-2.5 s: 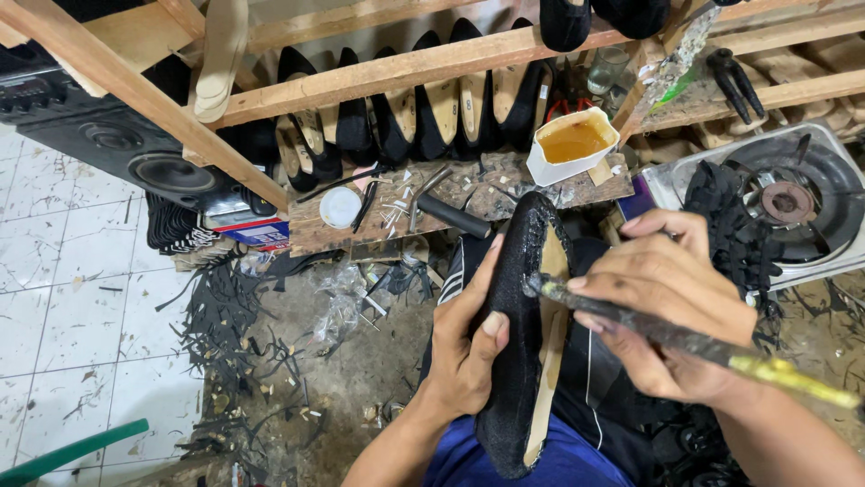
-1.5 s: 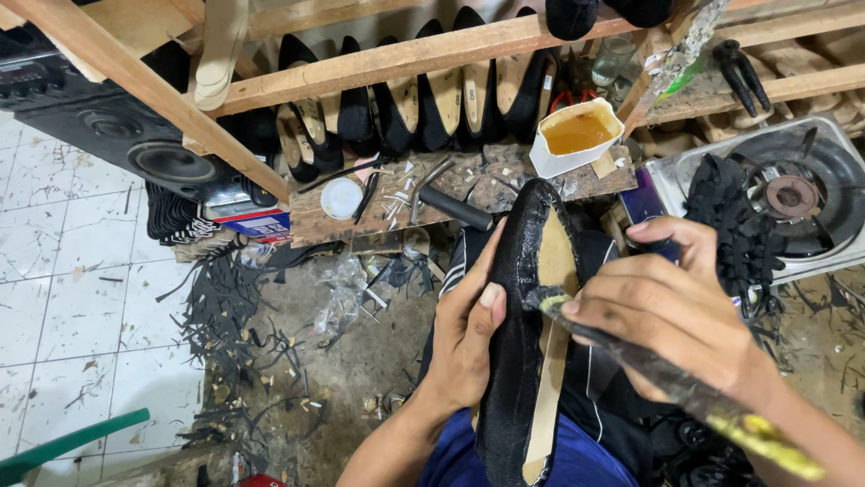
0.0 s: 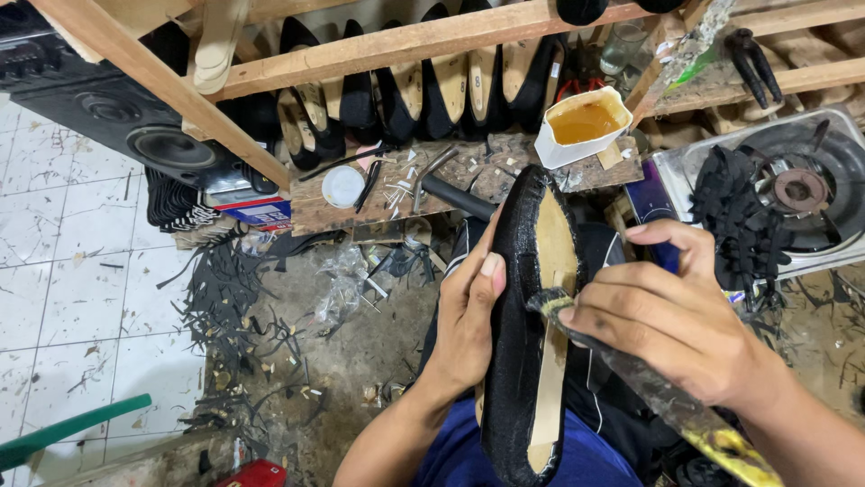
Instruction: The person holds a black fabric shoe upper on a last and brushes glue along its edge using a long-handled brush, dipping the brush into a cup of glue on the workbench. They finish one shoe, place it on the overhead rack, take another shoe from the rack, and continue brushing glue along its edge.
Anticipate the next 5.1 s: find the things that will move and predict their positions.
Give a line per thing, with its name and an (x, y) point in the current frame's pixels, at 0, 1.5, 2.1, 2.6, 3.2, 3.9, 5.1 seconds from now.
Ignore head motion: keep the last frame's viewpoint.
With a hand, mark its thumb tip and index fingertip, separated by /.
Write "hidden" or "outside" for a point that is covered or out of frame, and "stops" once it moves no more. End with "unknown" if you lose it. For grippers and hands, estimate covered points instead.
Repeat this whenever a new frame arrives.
black fabric shoe on a last: (531, 325) (469, 329) (462, 281) (510, 245) (518, 251) (516, 250) (512, 243)
long-handled glue brush: (660, 392) (688, 82) (643, 86) (651, 252) (660, 265) (651, 312) (650, 382)
left hand: (491, 267)/(507, 206) (426, 295)/(473, 264) (407, 288)/(458, 264) (476, 257)/(476, 203) (489, 280)/(482, 206) (489, 277)/(481, 203) (482, 267)/(477, 198)
right hand: (586, 332)/(579, 313) (644, 107)/(651, 102) (617, 120)/(635, 124) (566, 248)/(573, 221) (577, 265)/(577, 238) (575, 294)/(573, 269) (565, 328)/(563, 313)

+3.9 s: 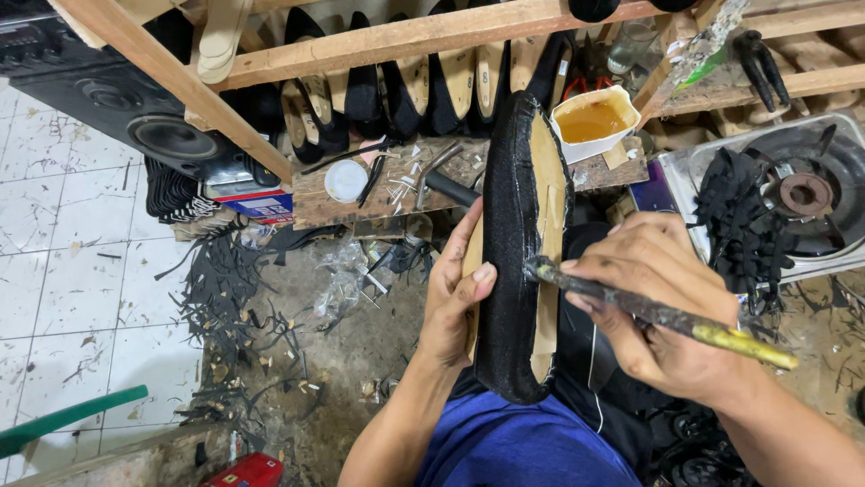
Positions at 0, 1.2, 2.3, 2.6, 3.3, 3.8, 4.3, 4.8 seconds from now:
black fabric shoe on a last: (522, 249) (518, 241) (525, 250) (527, 250) (487, 294) (480, 281) (512, 270) (554, 219)
long-handled glue brush: (660, 314) (657, 384) (659, 286) (643, 419) (670, 94) (618, 97) (671, 89) (713, 300)
left hand: (494, 275)/(487, 200) (488, 265)/(483, 195) (496, 271)/(491, 199) (497, 272)/(495, 201) (444, 295)/(473, 269) (461, 315)/(439, 273) (491, 302)/(476, 259) (546, 286)/(522, 259)
right hand: (582, 294)/(582, 269) (571, 328)/(570, 313) (581, 331)/(574, 306) (566, 347)/(559, 328) (636, 115)/(639, 112) (607, 130)/(623, 127) (631, 128)/(636, 125) (622, 261)/(634, 237)

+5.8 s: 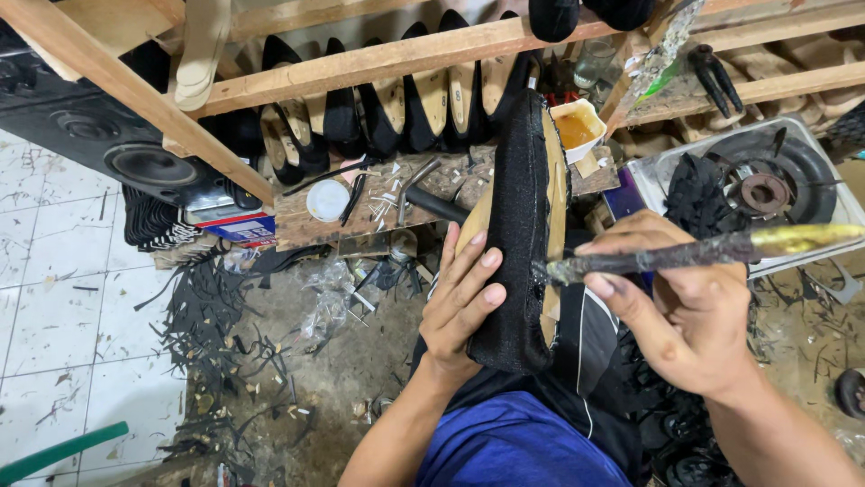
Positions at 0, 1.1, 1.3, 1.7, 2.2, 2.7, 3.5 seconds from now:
black fabric shoe on a last: (520, 234) (516, 235) (516, 235) (517, 237) (519, 238) (523, 242) (533, 260)
long-handled glue brush: (696, 253) (694, 276) (694, 306) (685, 377) (687, 295) (681, 350) (681, 324)
left hand: (522, 314)/(503, 287) (520, 306)/(502, 281) (521, 305)/(499, 277) (519, 297)/(495, 264) (522, 296)/(500, 263) (526, 304)/(499, 262) (529, 310)/(508, 259)
right hand: (591, 278)/(592, 253) (586, 305)/(585, 274) (589, 337)/(581, 304) (576, 323)/(575, 304) (581, 302)/(583, 268) (575, 330)/(583, 300) (580, 314)/(581, 285)

